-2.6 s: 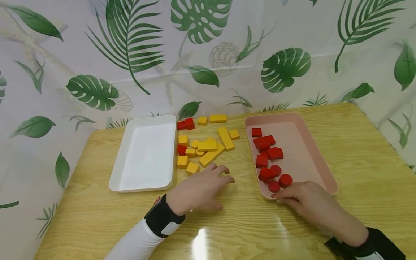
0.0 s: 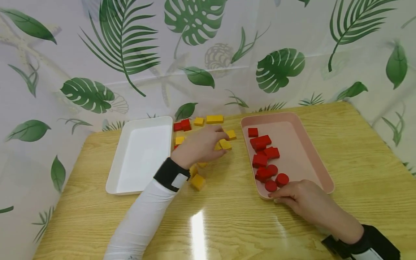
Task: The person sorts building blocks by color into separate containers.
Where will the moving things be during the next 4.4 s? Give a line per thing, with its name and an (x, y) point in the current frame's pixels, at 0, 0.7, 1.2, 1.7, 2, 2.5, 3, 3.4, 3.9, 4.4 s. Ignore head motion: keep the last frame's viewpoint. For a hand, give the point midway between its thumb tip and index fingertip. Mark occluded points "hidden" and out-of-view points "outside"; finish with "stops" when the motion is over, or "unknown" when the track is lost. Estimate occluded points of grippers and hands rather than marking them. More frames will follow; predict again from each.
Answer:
red block: (176, 147) (181, 153) (189, 149) (196, 145) (200, 143) (254, 144) (270, 151) stops
left hand: (232, 145) (192, 150) (192, 150) (195, 148) (209, 144) (259, 146) (277, 150) (264, 139) (207, 124) (200, 125)

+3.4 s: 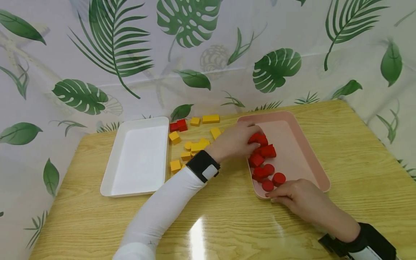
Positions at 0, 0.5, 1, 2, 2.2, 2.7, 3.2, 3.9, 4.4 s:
red cube block: (182, 125) hidden hidden (252, 136) (253, 137) (254, 139) stops
left hand: (261, 139) (203, 124) (196, 125) (253, 130) (258, 133) (259, 134) (212, 124) (193, 124) (200, 121)

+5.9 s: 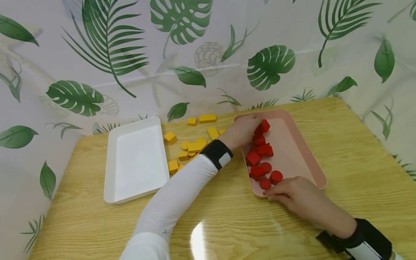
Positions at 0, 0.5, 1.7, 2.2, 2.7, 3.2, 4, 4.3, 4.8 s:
white tray: (136, 160) (136, 160) (135, 159) (138, 166) stops
yellow cube block: (192, 182) (192, 182) (192, 182) (192, 182) (183, 183) (170, 186) (138, 191) (130, 189) (130, 189)
left hand: (260, 130) (255, 131) (166, 187) (168, 195) (167, 197) (168, 198) (164, 198) stops
right hand: (269, 194) (268, 194) (266, 193) (213, 185) (192, 182) (183, 176) (156, 183) (164, 171) (186, 170)

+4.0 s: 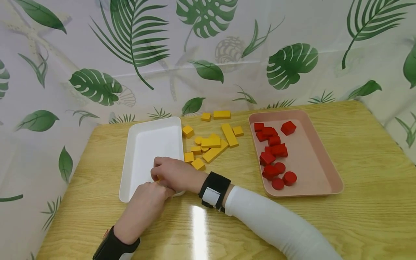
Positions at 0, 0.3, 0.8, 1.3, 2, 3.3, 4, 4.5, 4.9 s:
white tray: (153, 158) (153, 159) (153, 159) (153, 159) (152, 159) (146, 163) stops
yellow cube block: (158, 181) (149, 180) stops
yellow cube block: (198, 165) (198, 165) (197, 165) (197, 164) (181, 158) (163, 181) stops
yellow cube block: (189, 157) (189, 157) (189, 157) (189, 157) (189, 157) (189, 157) (186, 158) (168, 158) (167, 163)
left hand: (177, 191) (176, 191) (177, 192) (178, 192) (174, 192) (173, 195) (172, 195) (168, 193) (169, 193)
right hand: (169, 176) (178, 165) (199, 166) (203, 165) (187, 159) (188, 151) (193, 152) (178, 153) (175, 168)

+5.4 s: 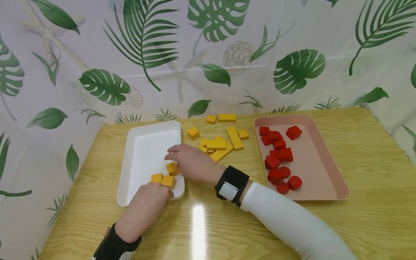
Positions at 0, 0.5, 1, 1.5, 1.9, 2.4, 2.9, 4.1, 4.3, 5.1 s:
yellow rectangular block: (216, 144) (208, 147) (208, 146) (157, 160) (149, 171) (156, 167) stops
small yellow block: (203, 149) (203, 149) (203, 149) (203, 149) (203, 149) (203, 149) hidden hidden (166, 161) (172, 160)
right hand: (184, 159) (212, 146) (209, 144) (168, 157) (161, 165) (164, 157) (195, 148) (177, 155) (176, 157) (188, 130)

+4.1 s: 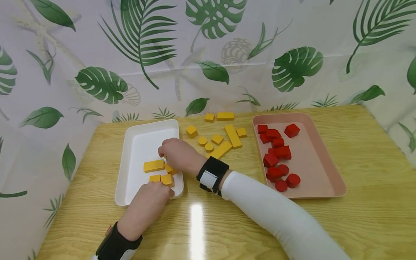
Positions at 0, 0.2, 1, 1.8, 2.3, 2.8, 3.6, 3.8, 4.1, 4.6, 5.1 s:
yellow cube block: (192, 131) (192, 131) hidden (183, 129) (157, 147) (160, 149) (163, 152) stops
small yellow block: (209, 117) (209, 117) (209, 117) (209, 117) (209, 117) (209, 117) (207, 119) (207, 120) (206, 120) (190, 125) (155, 155)
right hand: (175, 154) (175, 156) (186, 129) (190, 129) (167, 146) (166, 154) (198, 120) (208, 119) (212, 122) (196, 128) (166, 154)

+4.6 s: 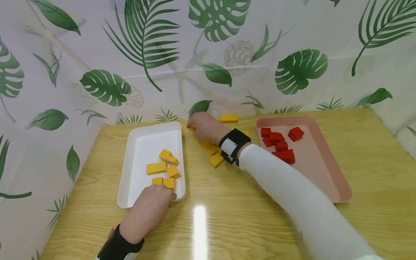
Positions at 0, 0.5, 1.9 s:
small yellow block: (192, 127) (157, 157) (160, 153)
right hand: (198, 130) (168, 156) (227, 122)

